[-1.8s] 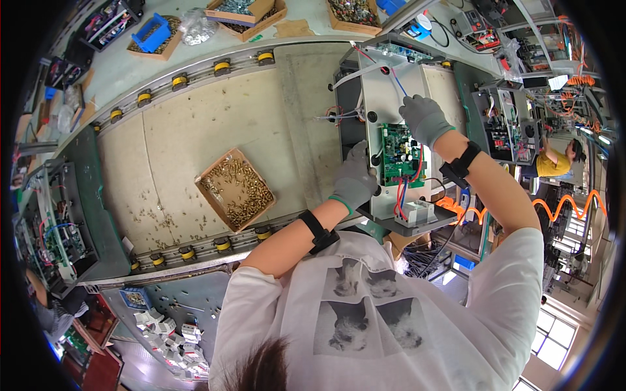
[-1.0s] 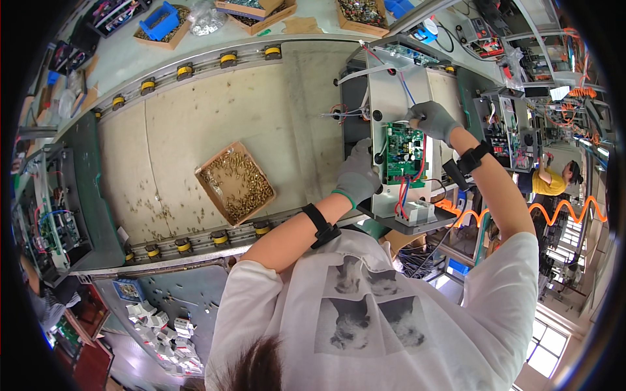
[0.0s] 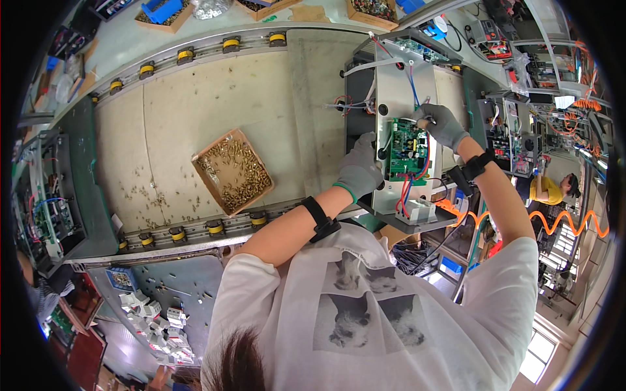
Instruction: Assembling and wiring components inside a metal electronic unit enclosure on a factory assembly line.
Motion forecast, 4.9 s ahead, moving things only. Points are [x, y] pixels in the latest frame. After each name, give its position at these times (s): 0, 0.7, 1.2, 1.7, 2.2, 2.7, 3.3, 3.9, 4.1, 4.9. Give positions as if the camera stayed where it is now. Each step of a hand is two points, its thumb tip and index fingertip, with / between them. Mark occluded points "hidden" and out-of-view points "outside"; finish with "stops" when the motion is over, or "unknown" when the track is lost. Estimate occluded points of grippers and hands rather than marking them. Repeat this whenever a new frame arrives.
red and blue wire pair: [418, 105] [420, 107] [420, 104] [418, 137] [447, 180] [432, 176] [423, 177] [421, 172] [420, 172] [400, 190]
left hand: [373, 163]/[369, 136] [373, 164]/[368, 137] [373, 162]/[367, 136] [367, 162]/[362, 136] [371, 161]/[371, 147] [364, 187]/[359, 178] [370, 187]/[366, 177] [373, 193]/[370, 177] [374, 193]/[373, 176] [367, 179]/[366, 178]
right hand: [419, 122]/[415, 118] [419, 122]/[416, 116] [416, 123]/[414, 116] [415, 134]/[427, 149] [464, 177]/[454, 170] [450, 189]/[445, 183] [437, 199]/[430, 188] [427, 194]/[422, 189] [428, 196]/[425, 191] [422, 194]/[419, 186]

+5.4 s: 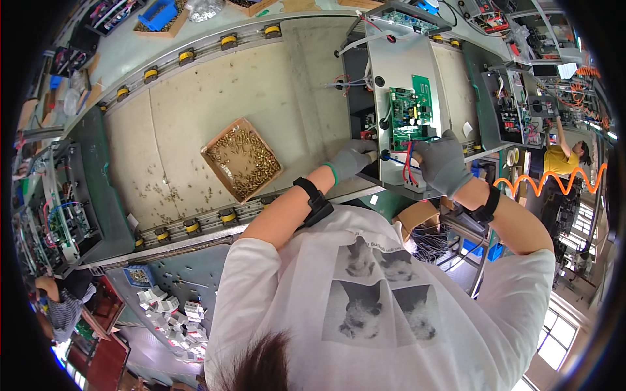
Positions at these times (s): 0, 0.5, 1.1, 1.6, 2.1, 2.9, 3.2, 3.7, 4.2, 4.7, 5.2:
red and blue wire pair: [401, 158] [399, 160] [395, 159] [395, 159] [373, 150] [393, 156] [393, 156] stops
left hand: [373, 157]/[378, 154] [377, 161]/[385, 154] [380, 163]/[389, 152] [376, 151]/[381, 154] [349, 146]/[351, 144] [363, 159]/[366, 152] [369, 153]/[368, 143] [368, 137]/[367, 134] [351, 87]/[352, 81] [373, 133]/[373, 131] [376, 131]/[379, 130]
right hand: [424, 159]/[421, 155] [421, 161]/[417, 157] [420, 165]/[416, 162] [420, 164]/[418, 163] [430, 165]/[420, 150] [403, 192]/[405, 175] [400, 187]/[402, 178] stops

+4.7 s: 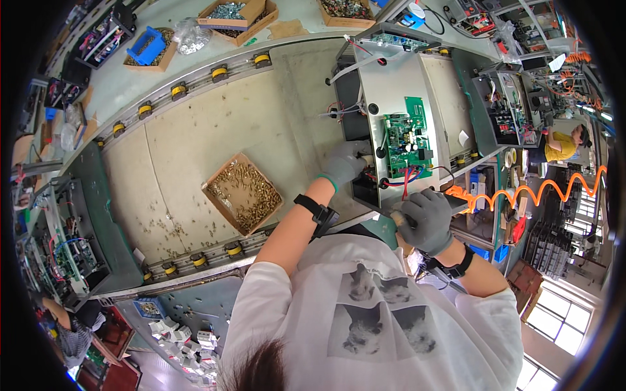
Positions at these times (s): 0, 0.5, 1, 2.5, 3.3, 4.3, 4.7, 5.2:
left hand: [370, 159]/[370, 156] [373, 157]/[376, 154] [372, 160]/[376, 155] [370, 156]/[368, 151] [372, 134]/[381, 123] [386, 164]/[379, 145] [384, 162]/[379, 144] [350, 126]/[342, 126]
right hand: [399, 215]/[403, 210] [402, 216]/[403, 210] [401, 222]/[404, 212] [415, 148]/[421, 150] [385, 144]/[388, 149] [402, 121]/[409, 122] [396, 118]/[401, 118] [391, 132]/[395, 107]

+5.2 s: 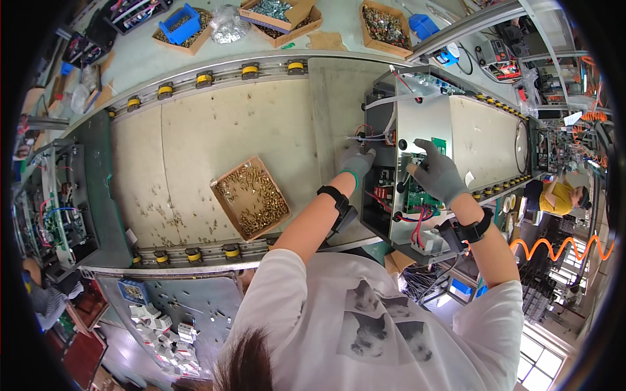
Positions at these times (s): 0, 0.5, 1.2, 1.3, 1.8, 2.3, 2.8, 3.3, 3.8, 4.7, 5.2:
thin red and black twisted wire: [363, 135] [372, 161] [371, 151] [373, 151] [376, 132] [380, 137] [382, 136] [395, 147] [408, 149] [405, 141] [413, 153]
left hand: [369, 150]/[361, 148] [376, 191]/[373, 186] [382, 178]/[381, 161] [389, 177]/[389, 159] [386, 149]/[387, 144] [390, 156]/[394, 150] [388, 153]/[394, 145] [387, 153]/[394, 141] [386, 152]/[396, 137] [395, 159]/[391, 143] [390, 167]/[381, 154]
right hand: [413, 168]/[420, 144] [410, 166]/[414, 147] [413, 170]/[411, 154] [413, 171]/[413, 155] [419, 177]/[415, 156] [426, 163]/[424, 150] [420, 159]/[420, 148] [412, 161]/[415, 151] [409, 162]/[415, 150] [406, 132]/[414, 138] [433, 162]/[439, 168]

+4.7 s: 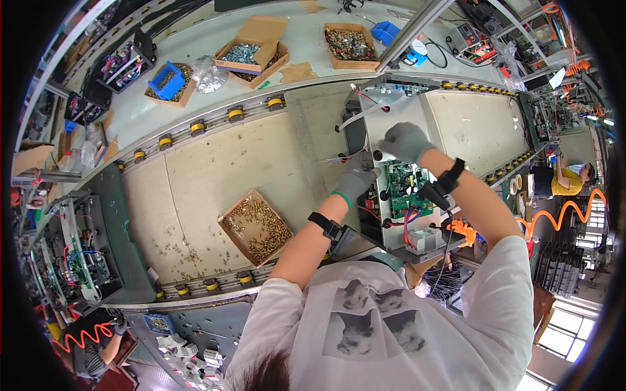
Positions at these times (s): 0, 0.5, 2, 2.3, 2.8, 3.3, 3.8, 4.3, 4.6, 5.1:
thin red and black twisted wire: [379, 152] [388, 161] [382, 157] [390, 153] [391, 159] stops
left hand: [378, 170]/[372, 156] [375, 179]/[365, 169] [385, 171]/[382, 168] [399, 178]/[390, 170] [382, 174]/[379, 172] [385, 175]/[380, 173] [385, 176]/[381, 173] [387, 178]/[382, 175] stops
right hand: [380, 143]/[391, 147] [411, 165]/[421, 169] [386, 164]/[388, 163] [398, 158]/[404, 157] [396, 165]/[402, 169] [398, 165]/[407, 171] [399, 167]/[408, 172] [398, 172]/[405, 178] [399, 171]/[410, 179] [395, 171]/[403, 179]

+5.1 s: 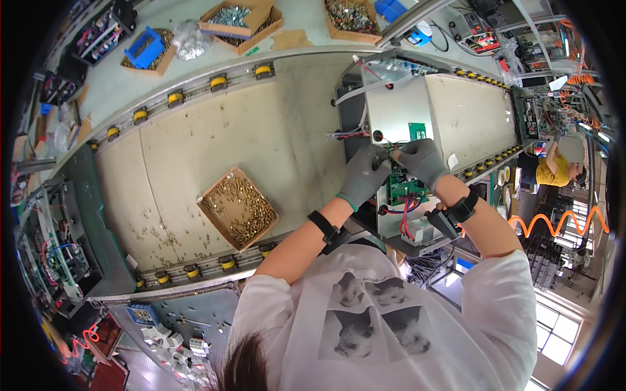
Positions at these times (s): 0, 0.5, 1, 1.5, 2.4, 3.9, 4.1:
gray ribbon cable: [355, 92] [356, 92] [358, 115] [360, 90] [351, 89] [348, 91] [353, 93]
left hand: [387, 163]/[382, 154] [386, 154]/[375, 150] [381, 151]/[373, 147] [378, 131]/[356, 95] [372, 132]/[348, 103] stops
right hand: [395, 154]/[401, 162] [382, 83]/[376, 78] [366, 96]/[364, 89] [376, 82]/[373, 95] [371, 76]/[364, 82] [368, 72]/[367, 78] [370, 88]/[373, 86]

